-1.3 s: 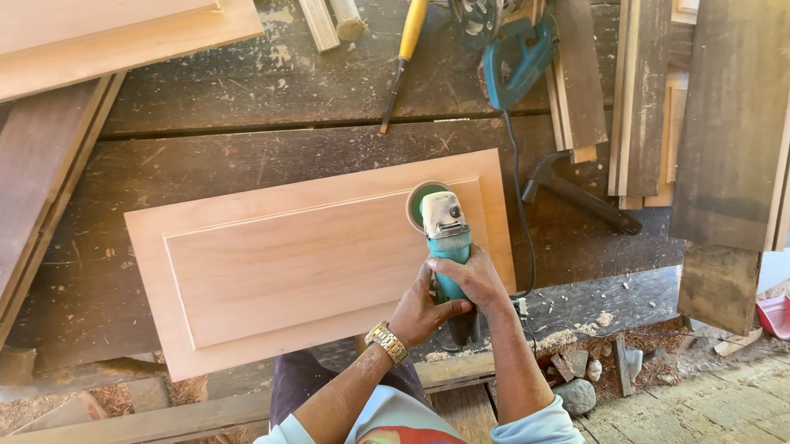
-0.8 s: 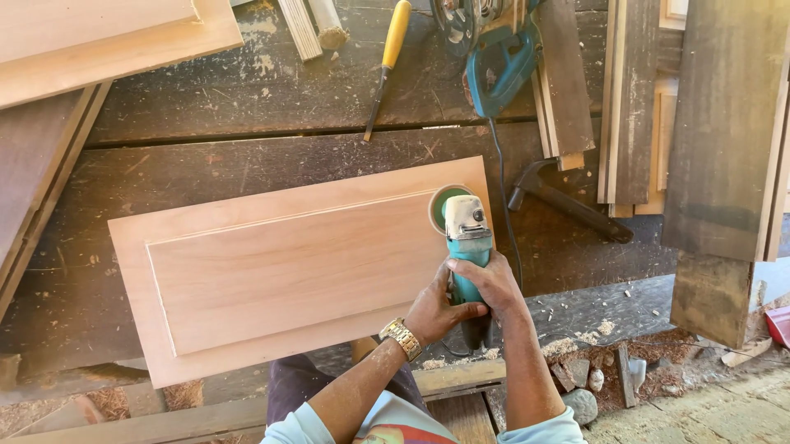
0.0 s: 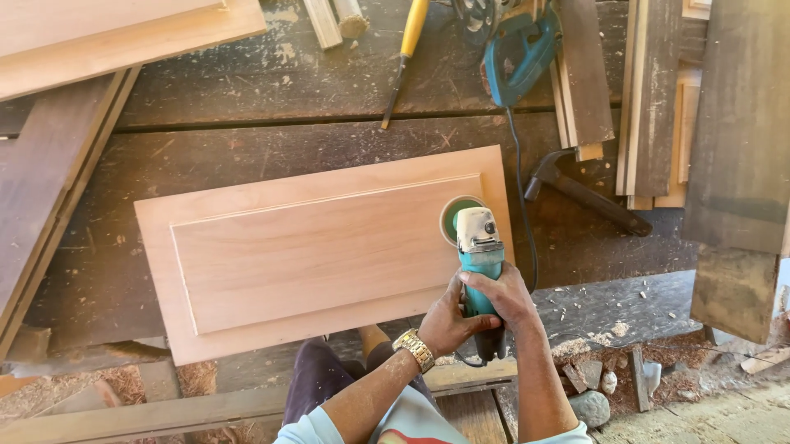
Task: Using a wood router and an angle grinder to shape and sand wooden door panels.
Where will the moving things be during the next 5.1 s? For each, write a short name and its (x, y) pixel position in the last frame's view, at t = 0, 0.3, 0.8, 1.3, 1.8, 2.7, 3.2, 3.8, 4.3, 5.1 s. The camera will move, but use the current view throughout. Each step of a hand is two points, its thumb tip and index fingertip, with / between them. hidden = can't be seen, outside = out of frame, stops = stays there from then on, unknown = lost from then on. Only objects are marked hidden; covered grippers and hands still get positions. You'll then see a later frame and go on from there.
teal angle grinder with sanding disc: (480, 260) (441, 258) (349, 268) (266, 301) (208, 329) (205, 359) (256, 343) (339, 306) (408, 302) (492, 299)
left hand: (498, 324)/(473, 267) (462, 320)/(439, 267) (376, 326)/(351, 278) (298, 356)/(277, 311) (243, 381)/(224, 337) (233, 416)/(223, 373) (283, 403)/(268, 359) (361, 368)/(344, 324) (428, 364)/(407, 317) (505, 361)/(479, 306)
right hand: (468, 274)/(469, 265) (429, 275)/(430, 266) (337, 289)/(346, 275) (254, 326)/(270, 304) (195, 357)/(216, 330) (194, 387)/(213, 354) (243, 371)/(262, 342) (323, 329)/(338, 307) (394, 321)/(402, 308) (479, 313)/(479, 302)

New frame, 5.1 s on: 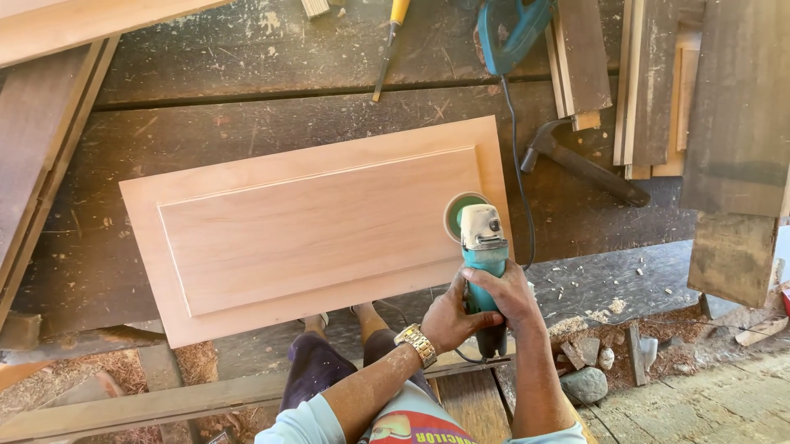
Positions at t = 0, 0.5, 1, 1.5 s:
teal angle grinder with sanding disc: (485, 258) (507, 272) (455, 278) (380, 285)
left hand: (499, 318)/(472, 266) (514, 335)/(489, 273) (468, 340)/(441, 278) (401, 348)/(376, 293)
right hand: (471, 272)/(472, 262) (491, 284)/(493, 274) (442, 293)/(444, 284) (367, 305)/(372, 291)

